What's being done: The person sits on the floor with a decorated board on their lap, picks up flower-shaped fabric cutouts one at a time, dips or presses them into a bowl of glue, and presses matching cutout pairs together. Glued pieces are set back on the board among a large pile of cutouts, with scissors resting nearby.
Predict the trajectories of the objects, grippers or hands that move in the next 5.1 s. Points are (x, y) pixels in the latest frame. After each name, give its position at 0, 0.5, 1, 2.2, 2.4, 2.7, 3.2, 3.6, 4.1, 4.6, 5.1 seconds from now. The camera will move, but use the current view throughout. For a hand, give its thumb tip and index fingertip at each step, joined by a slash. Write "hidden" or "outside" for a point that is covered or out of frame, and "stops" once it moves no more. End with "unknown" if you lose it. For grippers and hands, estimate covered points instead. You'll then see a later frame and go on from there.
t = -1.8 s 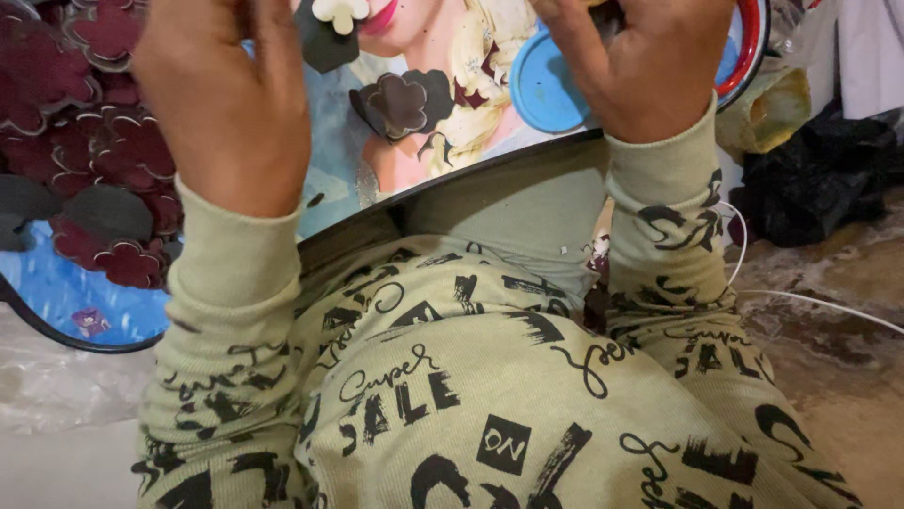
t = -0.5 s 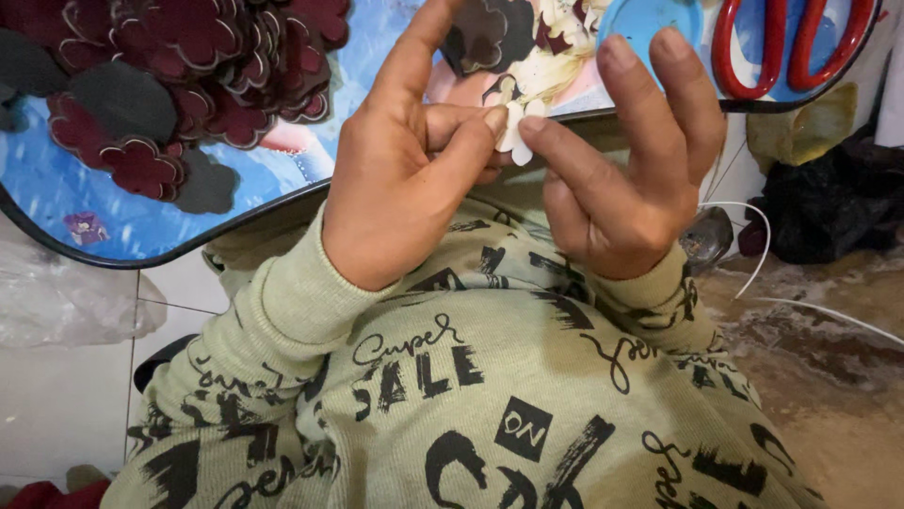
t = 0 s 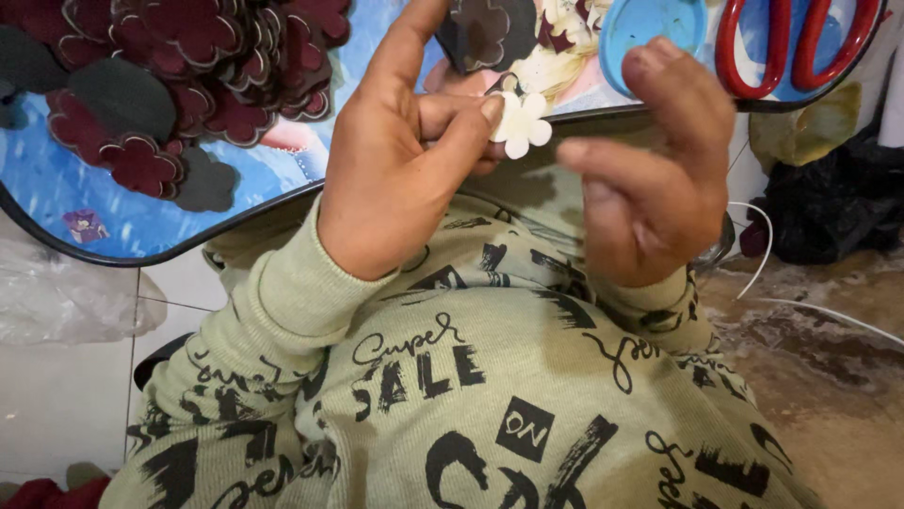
maroon flower cutout with white back: (521, 123) (536, 143) (517, 144) (525, 91) (576, 115) (498, 156) (506, 164) (499, 163) (494, 152) stops
dark brown flower cutout: (479, 30) (479, 30) (479, 30) (414, 81) (443, 111) (485, 133) (474, 154) (476, 148) hidden hidden hidden
left hand: (492, 111)/outside (483, 121)/(458, 42) (464, 115)/(450, 97) (381, 83)/(369, 64) (415, 100)/(394, 47) (461, 135)/(458, 82) (461, 138)/(460, 59) (458, 140)/(453, 56) (471, 151)/(435, 41) (469, 157)/(432, 57) (470, 154)/(431, 48)
right hand: (586, 160)/(570, 136) (563, 144)/(603, 90) (545, 148)/(557, 48) (558, 85)/outside (584, 105)/outside (527, 160)/(561, 17) (525, 161)/(543, 33) (516, 156)/(540, 20) (519, 149)/(564, 17) (524, 156)/(567, 27) (516, 154)/(561, 29)

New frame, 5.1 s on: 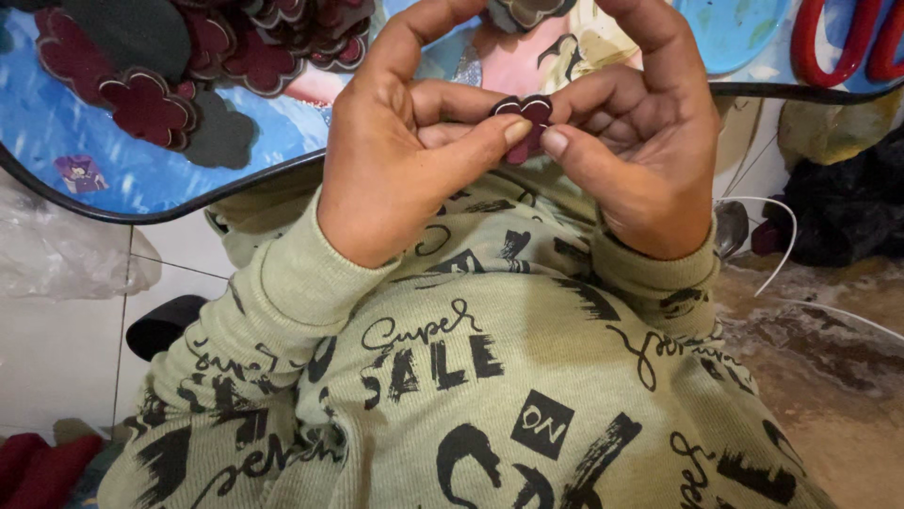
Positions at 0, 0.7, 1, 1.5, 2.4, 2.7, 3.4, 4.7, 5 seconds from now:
maroon flower cutout with white back: (524, 129) (522, 143) (544, 130) (548, 131) (530, 137) (525, 146) (529, 138) (495, 164) (430, 133)
left hand: (505, 128)/(472, 5) (527, 158)/(488, 4) (520, 139)/outside (528, 186)/outside (500, 154)/(449, 5) (503, 158)/(448, 2) (504, 196)/(443, 3) (484, 164)/(445, 17) (411, 139)/(354, 3)
right hand: (553, 133)/outside (555, 139)/(629, 4) (573, 121)/outside (580, 119)/outside (595, 109)/outside (542, 129)/outside (542, 121)/outside (524, 143)/outside (539, 126)/outside

